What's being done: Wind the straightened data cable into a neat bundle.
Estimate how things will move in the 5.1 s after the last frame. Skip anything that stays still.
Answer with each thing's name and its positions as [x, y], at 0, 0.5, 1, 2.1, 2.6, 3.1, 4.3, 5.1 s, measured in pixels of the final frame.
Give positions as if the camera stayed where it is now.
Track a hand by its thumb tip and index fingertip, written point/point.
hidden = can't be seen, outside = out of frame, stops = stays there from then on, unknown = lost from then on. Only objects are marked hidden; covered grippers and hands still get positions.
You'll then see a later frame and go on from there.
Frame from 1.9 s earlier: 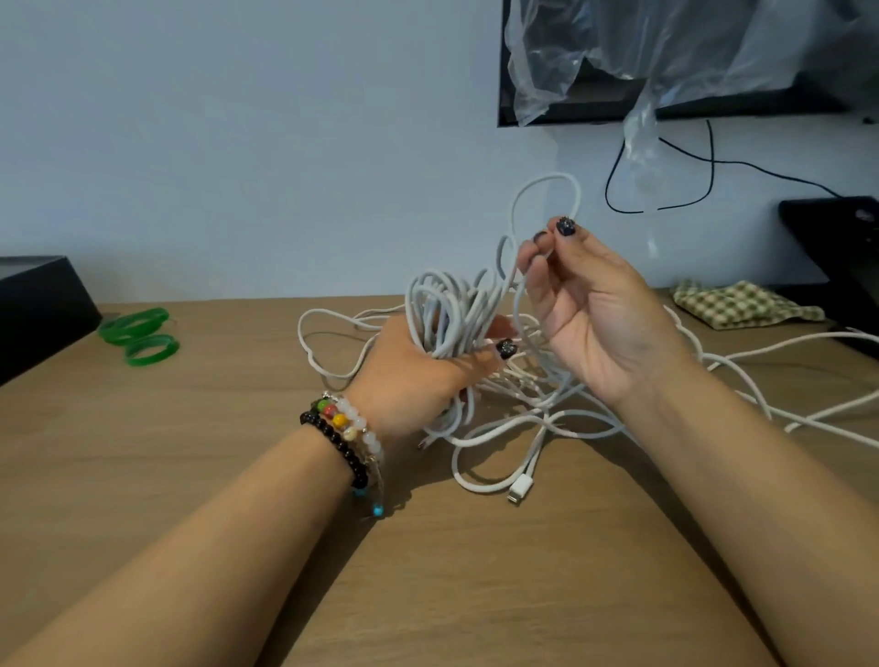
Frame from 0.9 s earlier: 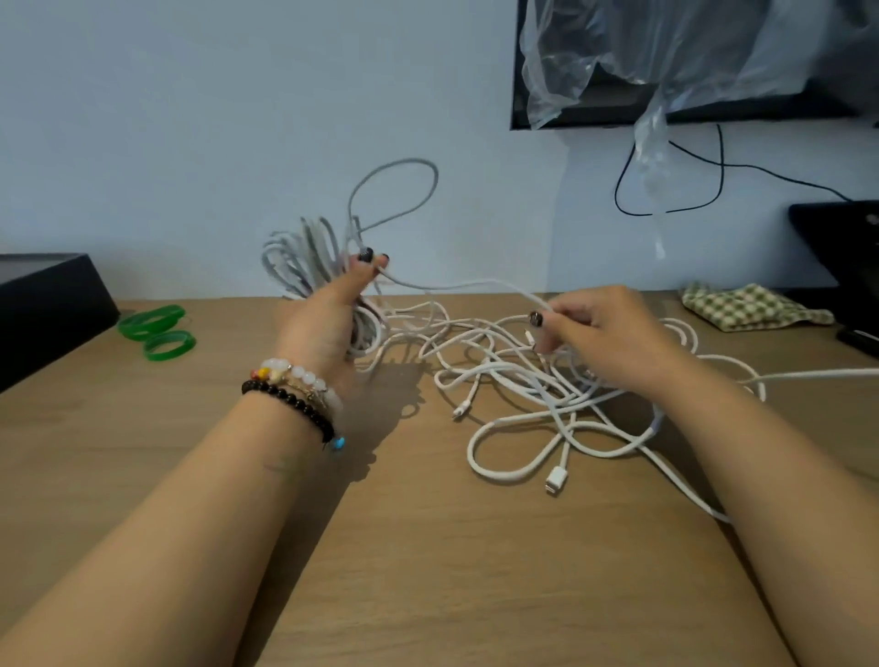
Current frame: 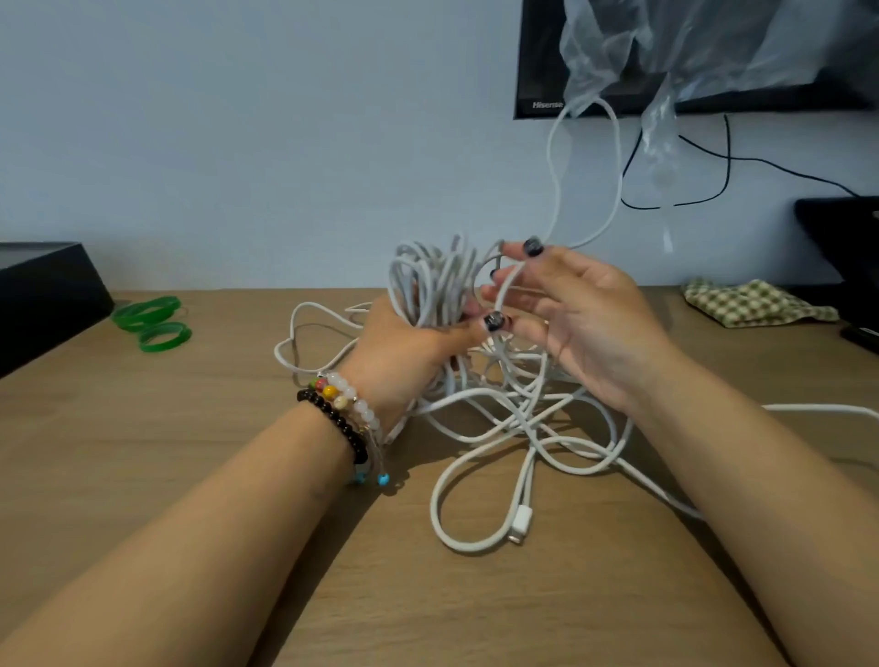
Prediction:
white data cable with coiled loops: [434, 300] [329, 272] [422, 302] [380, 283] [361, 273] [461, 325] [351, 266] [277, 257]
tangled white cable: [515, 399] [489, 386] [504, 401] [513, 375] [504, 374] [552, 398] [490, 386] [484, 372]
left hand: [492, 329]/[490, 307] [387, 264]/[383, 259] [479, 326]/[469, 313] [439, 289]/[428, 286] [428, 269]/[419, 267] [501, 354]/[500, 347] [426, 268]/[399, 260] [339, 239]/[333, 236]
right hand: [518, 260]/[504, 257] [518, 368]/[491, 358] [505, 337]/[489, 338] [527, 316]/[510, 307] [516, 312]/[517, 322] [548, 237]/[540, 252] [498, 344]/[498, 339] [519, 347]/[547, 340]

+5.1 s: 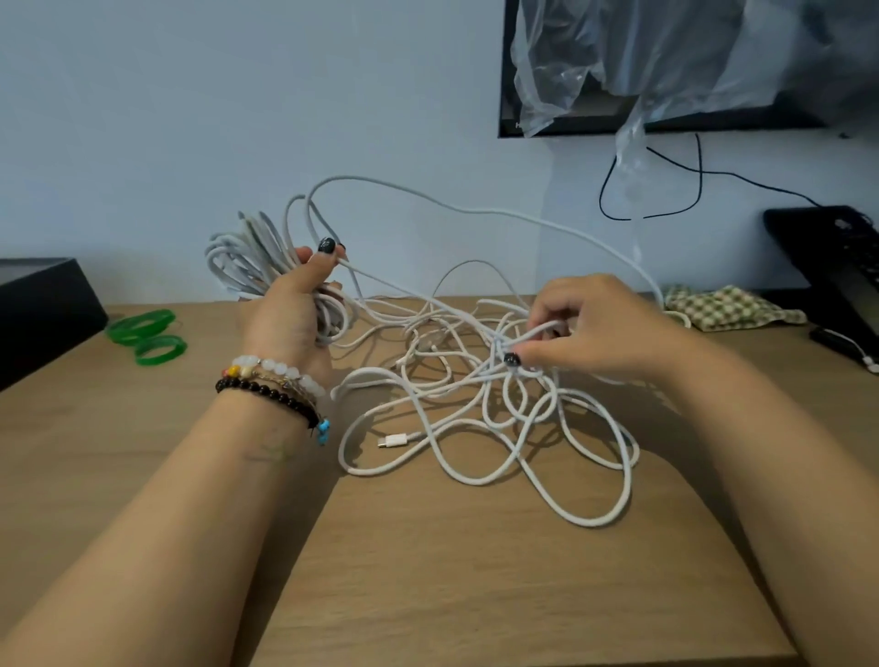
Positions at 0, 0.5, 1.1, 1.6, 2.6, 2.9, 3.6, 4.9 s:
white data cable with coiled loops: [275, 272] [279, 263] [351, 281] [428, 343] [417, 342] [416, 339] [378, 307] [418, 91]
tangled white cable: [474, 378] [490, 374] [482, 395] [523, 401] [511, 363] stops
left hand: [333, 254]/[328, 250] [344, 245]/[323, 252] [411, 286]/[400, 283] [475, 363]/[476, 379] [467, 364]/[463, 371] [459, 364]/[457, 376] [424, 339]/[417, 336] [492, 130]/[480, 126]
right hand: [507, 354]/[533, 347] [527, 335]/[543, 361] [512, 390]/[515, 402] [510, 324]/[513, 330] [610, 98]/[611, 112] outside outside outside

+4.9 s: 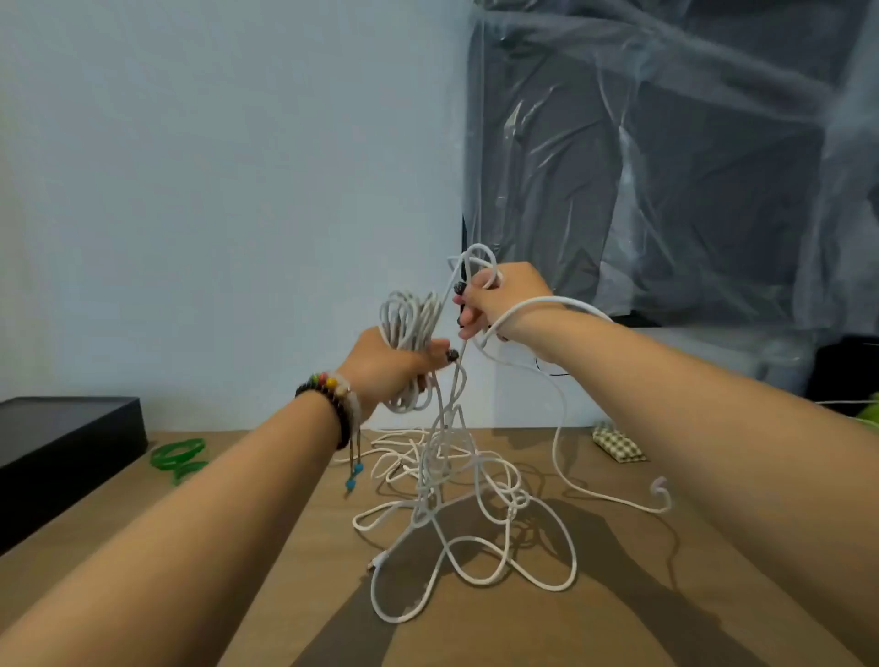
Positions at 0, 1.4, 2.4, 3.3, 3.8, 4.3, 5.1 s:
white data cable with coiled loops: [409, 337] [424, 351] [407, 416] [353, 466] [419, 437] [381, 437] [414, 463]
tangled white cable: [446, 495] [430, 508] [303, 481] stops
left hand: [448, 357]/[442, 350] [459, 351]/[445, 369] [438, 411]/[426, 432] [371, 482]/[365, 481] [457, 441]/[434, 457] [408, 422]/[399, 440] [446, 458]/[463, 464]
right hand: [473, 293]/[463, 304] [442, 577]/[474, 534] [507, 506]/[527, 537] [533, 513]/[534, 514] [476, 376]/[462, 359] [474, 439]/[467, 460] [454, 474]/[463, 505]

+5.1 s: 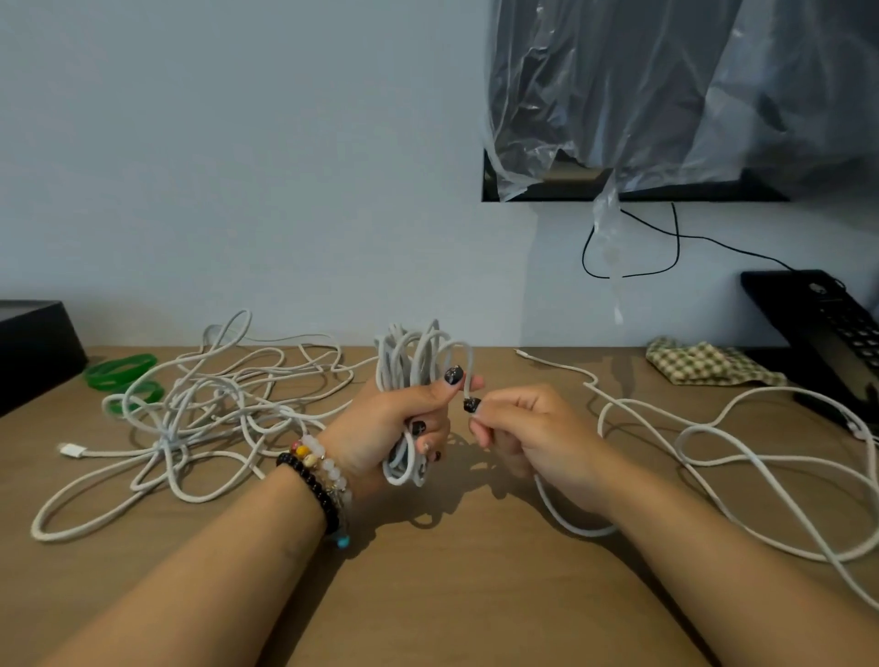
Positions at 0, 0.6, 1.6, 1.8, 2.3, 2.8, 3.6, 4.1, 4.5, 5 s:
white data cable with coiled loops: [411, 388] [388, 367] [375, 352] [401, 375] [419, 388] [409, 381] [421, 393] [433, 405] [432, 407] [387, 367]
left hand: [459, 382]/[484, 390] [438, 358]/[443, 362] [428, 347]/[408, 356] [442, 377]/[440, 382] [458, 380]/[457, 394] [453, 353]/[445, 379] [477, 394]/[466, 413] [485, 427]/[477, 427] [487, 421]/[480, 432] [438, 362]/[442, 371]
right hand: [470, 405]/[483, 450] [461, 400]/[453, 443] [479, 405]/[472, 409] [469, 409]/[462, 413] [470, 396]/[460, 392] [489, 372]/[491, 371] [485, 372]/[481, 342] [495, 383]/[490, 386] [498, 368]/[496, 377] [494, 364]/[483, 377]

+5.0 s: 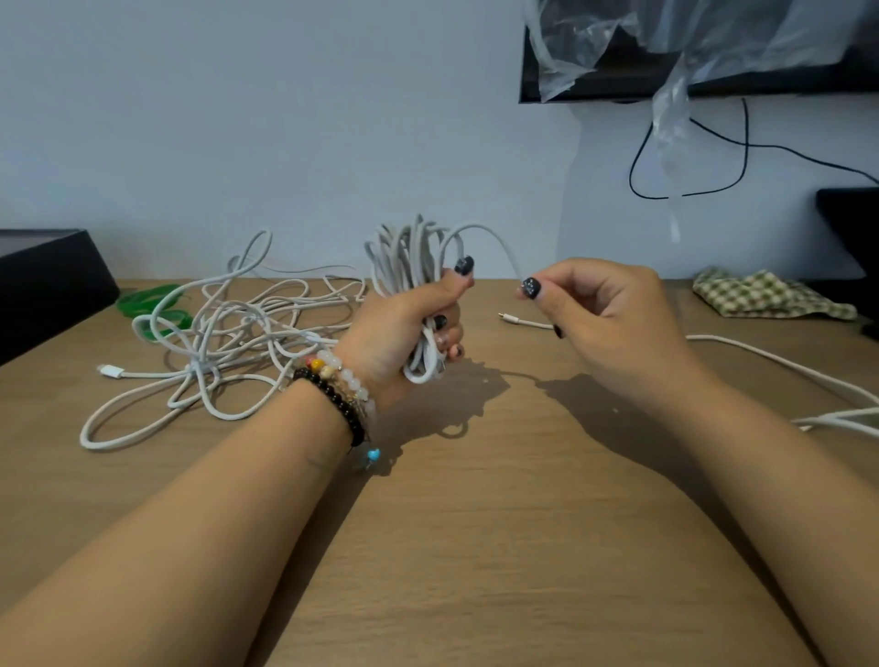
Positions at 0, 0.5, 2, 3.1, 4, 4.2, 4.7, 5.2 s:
white data cable with coiled loops: [415, 285] [444, 304] [318, 262] [432, 300] [456, 322] [459, 326] [403, 289] [414, 299]
left hand: [470, 279]/[474, 290] [516, 315]/[529, 304] [347, 214]/[359, 248] [483, 294]/[484, 309] [507, 318]/[497, 346] [514, 329]/[505, 354] [446, 291]/[430, 300] [457, 300]/[448, 318]
right hand: [530, 283]/[519, 296] [510, 312]/[501, 333] [478, 344]/[456, 375] [506, 324]/[494, 323] [520, 304]/[530, 297] [516, 305]/[532, 297] [548, 275]/[553, 292] [543, 278]/[537, 274]

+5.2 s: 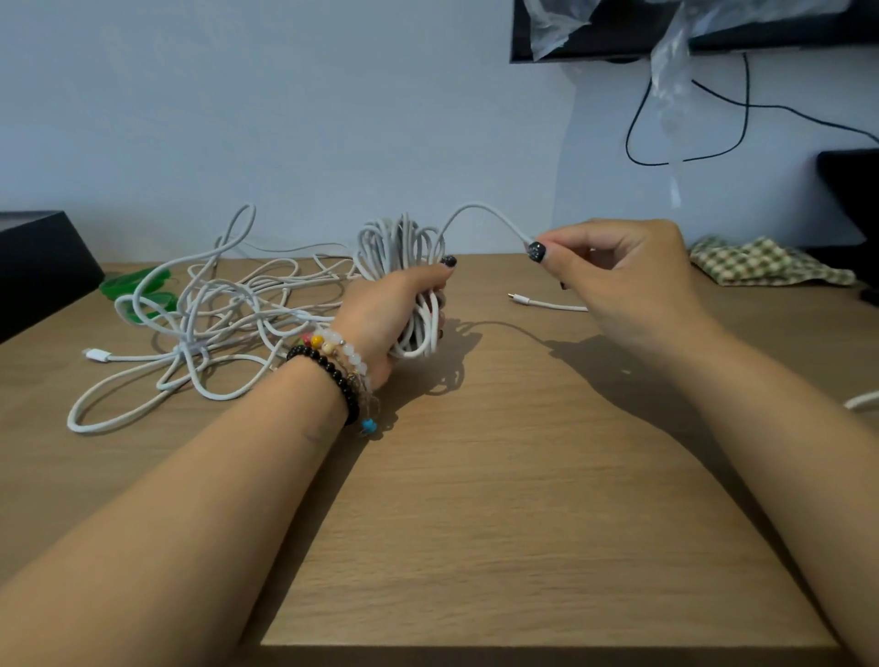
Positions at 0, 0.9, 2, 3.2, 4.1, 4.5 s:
white data cable with coiled loops: [405, 272] [444, 282] [335, 241] [444, 288] [428, 279] [353, 251]
left hand: [449, 273]/[441, 291] [497, 262]/[489, 295] [370, 210]/[378, 237] [489, 272]/[500, 293] [485, 288]/[465, 297] [395, 240]/[384, 256]
right hand: [537, 246]/[531, 242] [497, 286]/[487, 300] [473, 319]/[455, 327] [500, 293]/[486, 298] [523, 262]/[513, 263] [553, 224]/[546, 223]

